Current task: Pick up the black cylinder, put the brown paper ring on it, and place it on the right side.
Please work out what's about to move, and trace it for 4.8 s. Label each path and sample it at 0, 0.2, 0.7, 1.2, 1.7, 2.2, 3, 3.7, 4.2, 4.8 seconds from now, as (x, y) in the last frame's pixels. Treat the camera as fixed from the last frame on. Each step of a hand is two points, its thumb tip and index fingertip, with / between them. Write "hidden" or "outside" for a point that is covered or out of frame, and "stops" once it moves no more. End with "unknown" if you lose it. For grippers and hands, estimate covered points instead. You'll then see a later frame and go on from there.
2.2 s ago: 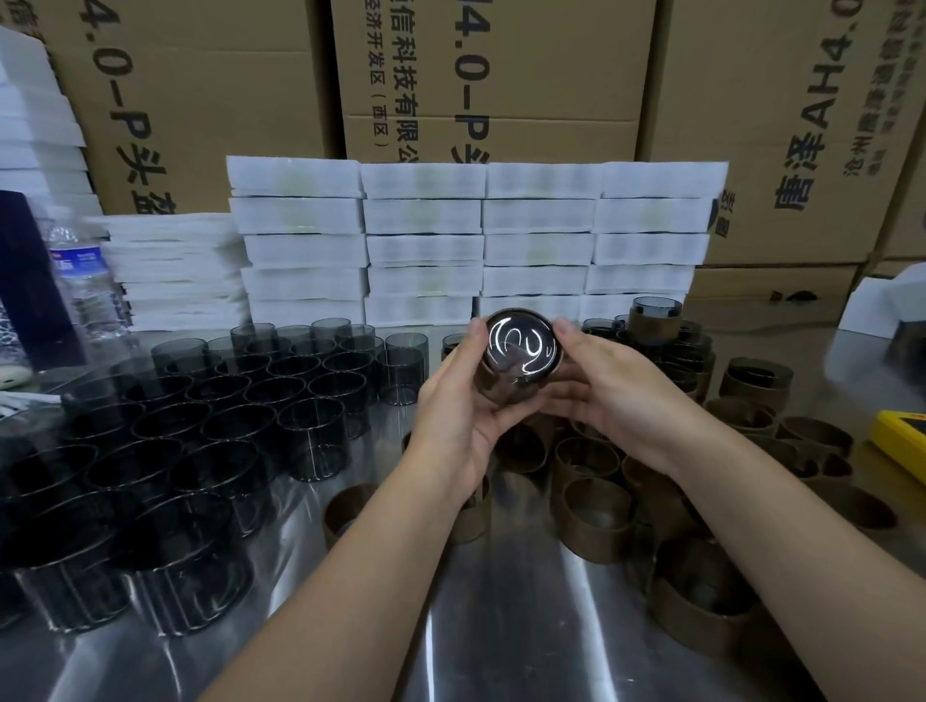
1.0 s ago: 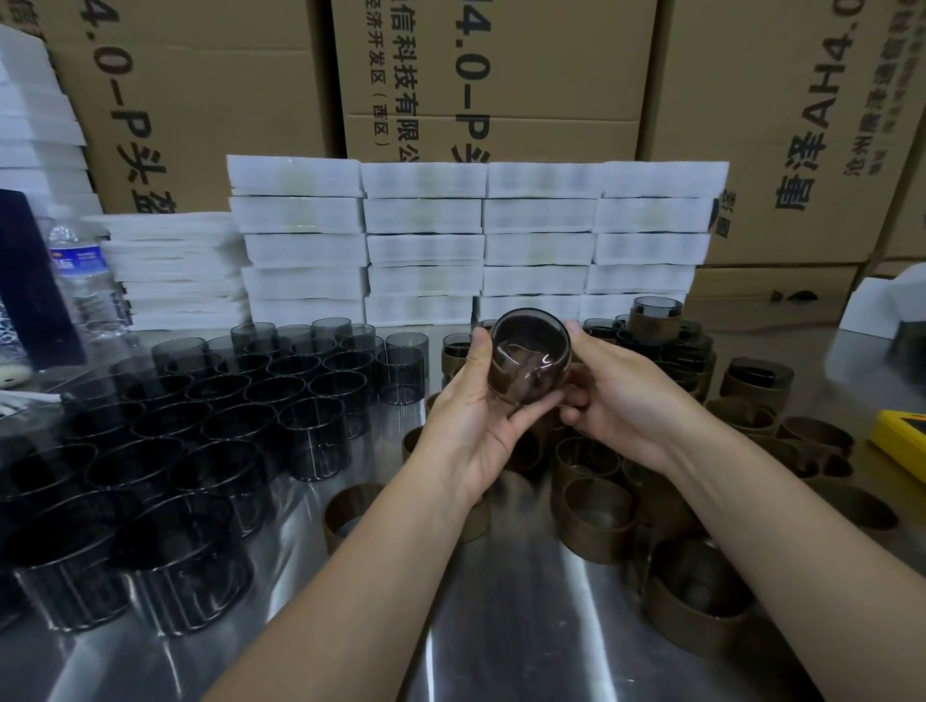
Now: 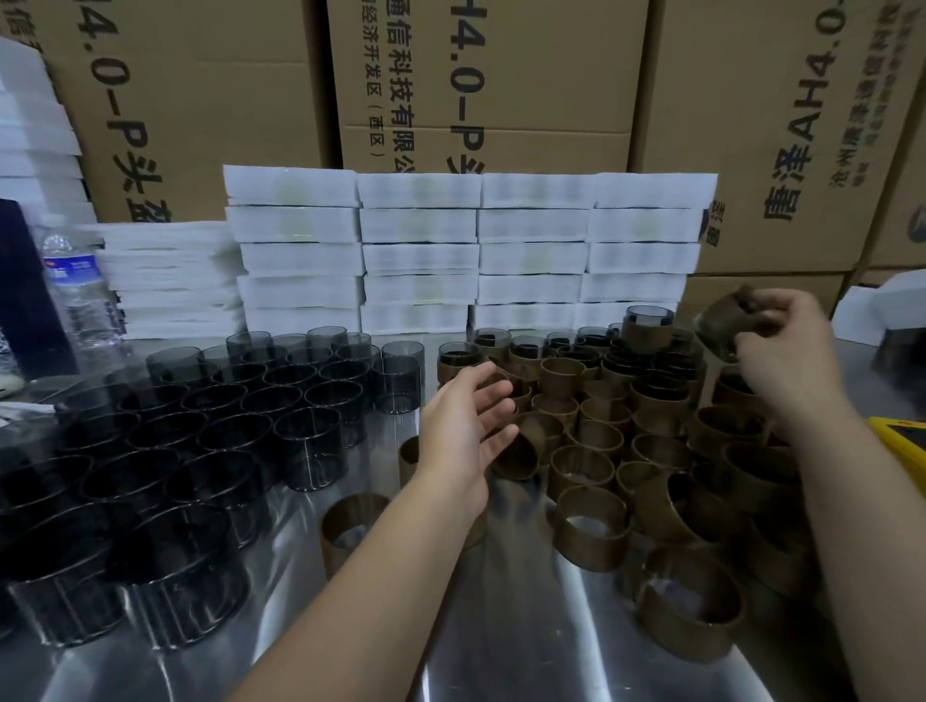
black cylinder with brown paper sleeve: (731, 324) (685, 335) (664, 357) (665, 349) hidden hidden hidden (678, 350) stops
black translucent cylinder: (310, 447) (310, 447) (310, 447) (310, 447) hidden hidden hidden hidden (427, 365) (442, 344)
left hand: (492, 369)/(498, 367) (485, 367)/(491, 364) (465, 361)/(472, 356) (434, 361)/(447, 355) (367, 417)/(335, 379) (374, 429)/(349, 380) (456, 421)/(428, 359) (435, 440)/(401, 400) (460, 357)/(402, 309) (448, 315)/(454, 329)
right hand: (738, 337)/(746, 292) (700, 346)/(686, 313) (685, 368)/(654, 336) (673, 375)/(643, 344) (672, 343)/(636, 335) (638, 349)/(608, 345) (613, 357)/(588, 359) (522, 444)/(540, 426) (621, 372)/(630, 380) (687, 387)/(679, 386)

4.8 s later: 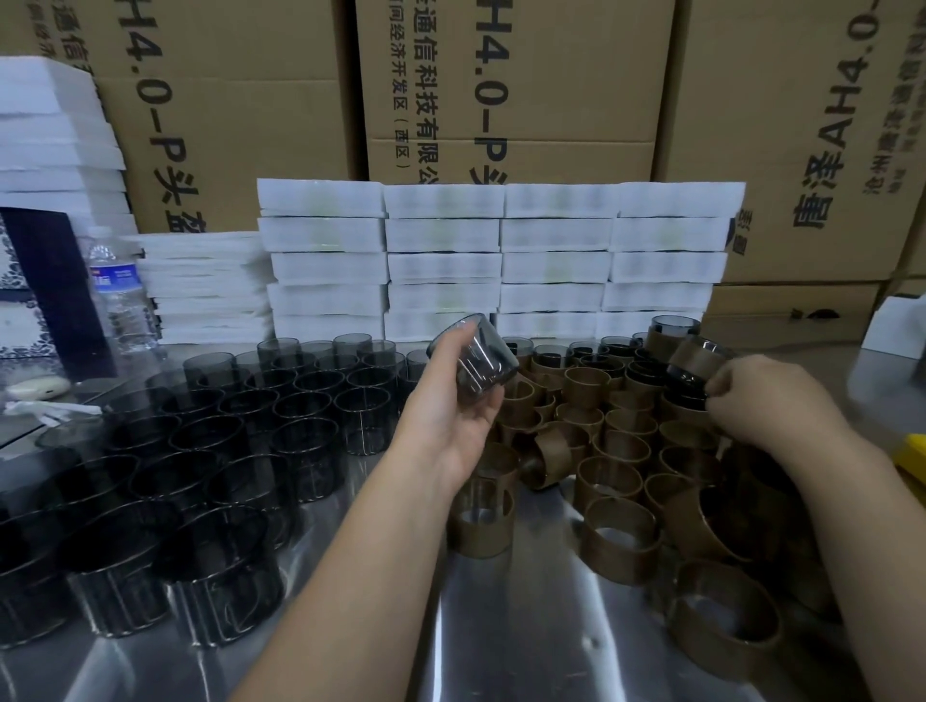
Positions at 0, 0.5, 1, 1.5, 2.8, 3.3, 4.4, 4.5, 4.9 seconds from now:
black translucent cylinder: (476, 355) (495, 382) (498, 373) (523, 395) (555, 409) (537, 374) (558, 360) (557, 362) (565, 365)
brown paper ring: hidden (584, 387) (575, 368) (556, 384) (556, 398) (534, 378) (557, 361) (556, 364) (565, 366)
left hand: (477, 325)/(482, 339) (517, 347)/(517, 358) (520, 344)/(523, 353) (553, 364)/(555, 363) (572, 381)/(567, 369) (544, 360)/(550, 353) (543, 322)/(564, 337) (542, 322)/(562, 341) (545, 320)/(575, 345)
right hand: (717, 399)/(708, 398) (578, 359)/(559, 353) (574, 347)/(573, 344) (565, 352)/(549, 340) (552, 365)/(538, 326) (542, 368)/(543, 329) (590, 312)/(541, 344) (593, 313)/(534, 352) (607, 304)/(542, 350)

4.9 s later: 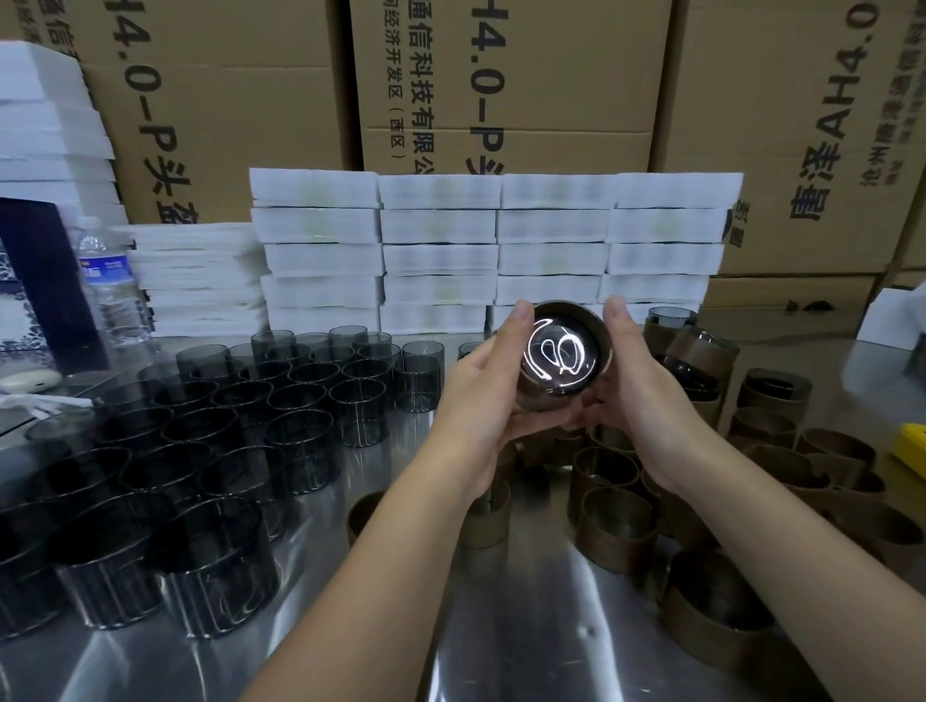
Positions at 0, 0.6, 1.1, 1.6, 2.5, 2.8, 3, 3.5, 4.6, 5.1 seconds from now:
brown paper ring: (561, 356) (548, 379) (546, 380) (572, 349) hidden hidden hidden hidden hidden hidden
black translucent cylinder: (357, 412) (357, 412) (357, 412) (357, 412) (357, 412) (357, 412) hidden hidden (616, 388) (563, 380)
left hand: (541, 308)/(571, 335) (497, 311)/(555, 344) (492, 318)/(547, 342) (508, 310)/(524, 312) (493, 332)/(509, 327) (475, 351)/(486, 347) (429, 376)/(408, 345) (399, 430)/(375, 397) (579, 352)/(619, 379) (584, 373)/(583, 378)
right hand: (604, 293)/(538, 340) (587, 314)/(536, 349) (584, 316)/(547, 364) (605, 315)/(573, 306) (777, 408)/(769, 410) (756, 405)/(741, 408) (751, 399)/(737, 394) (653, 397)/(642, 400) (596, 447)/(605, 338) (691, 346)/(683, 351)

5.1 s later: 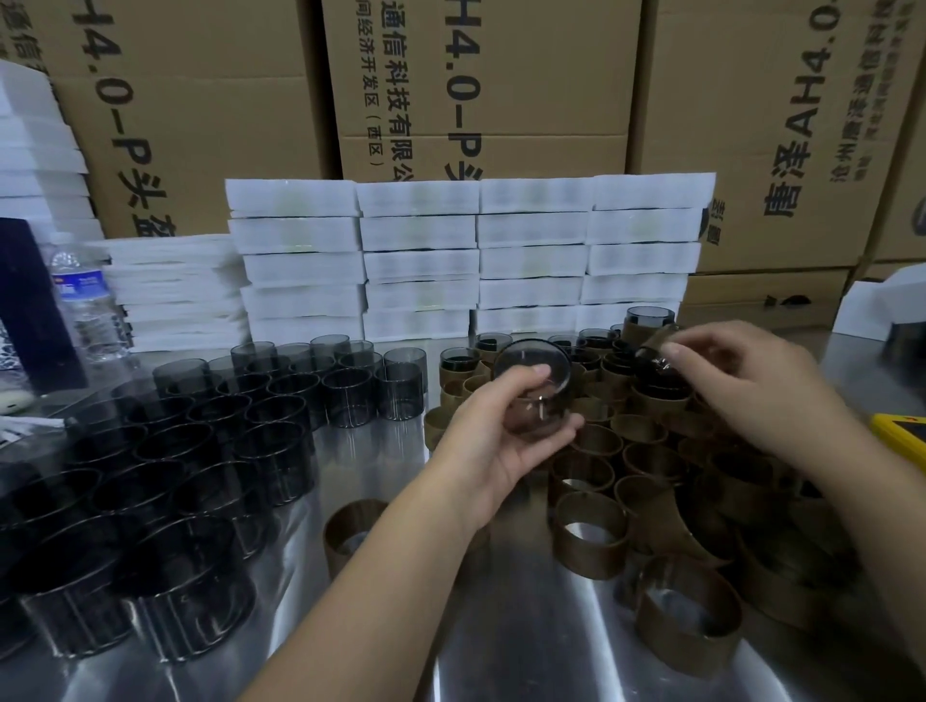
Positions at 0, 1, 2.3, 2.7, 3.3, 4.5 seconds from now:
black translucent cylinder: (532, 385) (521, 386) (560, 415) (582, 400) (556, 399) (564, 415)
brown paper ring: hidden (683, 359) (588, 381) (586, 391) (554, 389) (569, 405)
left hand: (557, 376)/(557, 381) (548, 374)/(543, 369) (597, 384)/(565, 367) (604, 405)/(576, 375) (584, 395)/(549, 366) (585, 410)/(572, 372)
right hand: (660, 346)/(654, 351) (685, 321)/(655, 335) (566, 433)/(592, 355) (560, 441)/(585, 337) (585, 409)/(572, 348) (596, 385)/(588, 372)

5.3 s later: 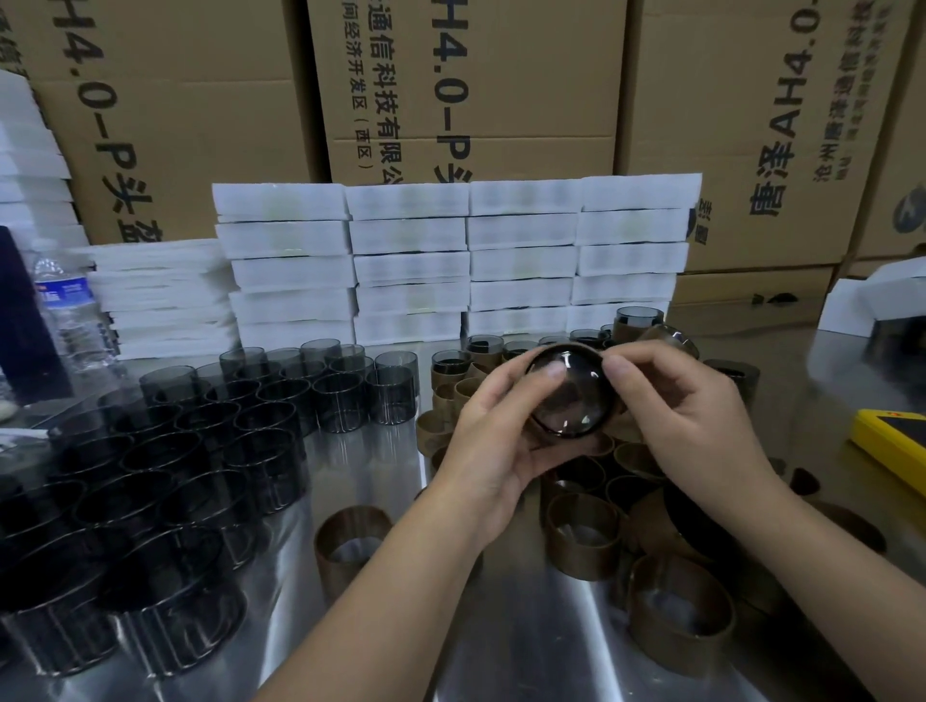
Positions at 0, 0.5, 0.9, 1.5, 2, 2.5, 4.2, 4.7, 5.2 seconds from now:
black translucent cylinder: (567, 391) (573, 430) (578, 432) (578, 434) (576, 439) (632, 385) (783, 419) stops
brown paper ring: (569, 391) (574, 425) (578, 427) (578, 430) (576, 433) (632, 373) (781, 428) stops
black translucent cylinder: (391, 394) (391, 394) (391, 394) (391, 394) (391, 394) (391, 394) (391, 394) (386, 403) (431, 338)
left hand: (568, 369)/(575, 357) (563, 359)/(598, 382) (540, 350)/(582, 392) (536, 353)/(577, 382) (537, 358)/(580, 387) (530, 340)/(559, 354) unknown
right hand: (597, 359)/(591, 365) (589, 369)/(547, 400) (590, 369)/(553, 385) (589, 367)/(550, 383) (588, 377)/(551, 387) (639, 352)/(644, 364) (381, 381)/(369, 345) (391, 405)/(383, 404) (434, 347)/(423, 343)

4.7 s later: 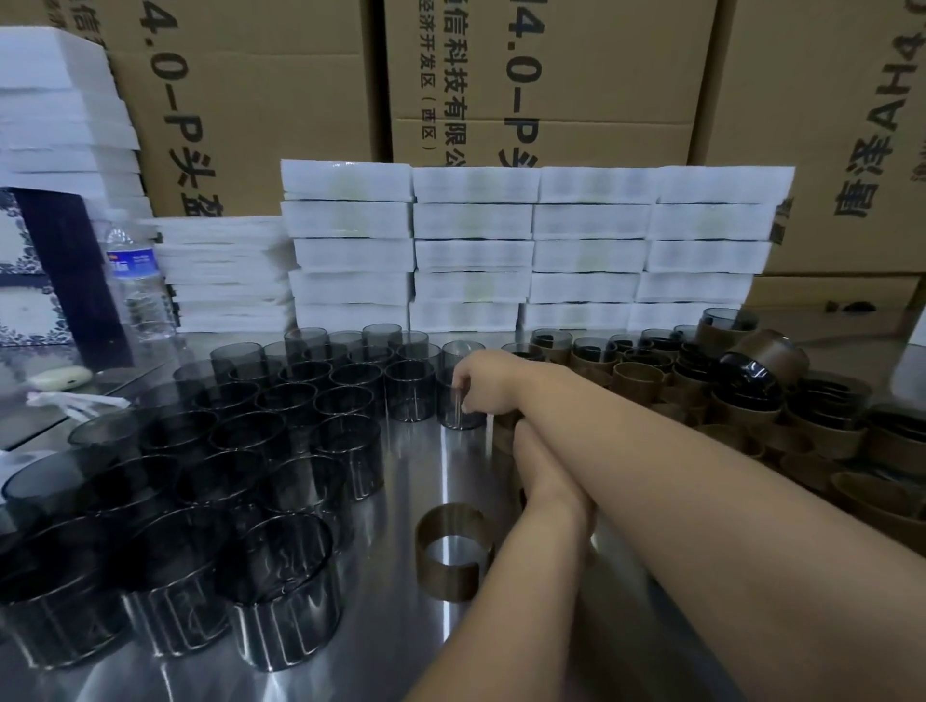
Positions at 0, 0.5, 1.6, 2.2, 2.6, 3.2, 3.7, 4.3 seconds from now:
black translucent cylinder: (460, 395) (532, 331) (563, 371) (552, 365) (542, 371) (579, 380) (577, 373) (584, 378)
brown paper ring: (638, 382) (638, 382) (638, 382) (634, 389) (657, 311) (620, 359) (581, 361) (592, 370)
right hand: (468, 398)/(456, 396) (536, 341)/(524, 336) (632, 400)/(643, 344) (639, 413)/(617, 365) (642, 332)/(649, 324) (589, 385)/(626, 370) (610, 354)/(628, 317) (623, 380)/(612, 346)

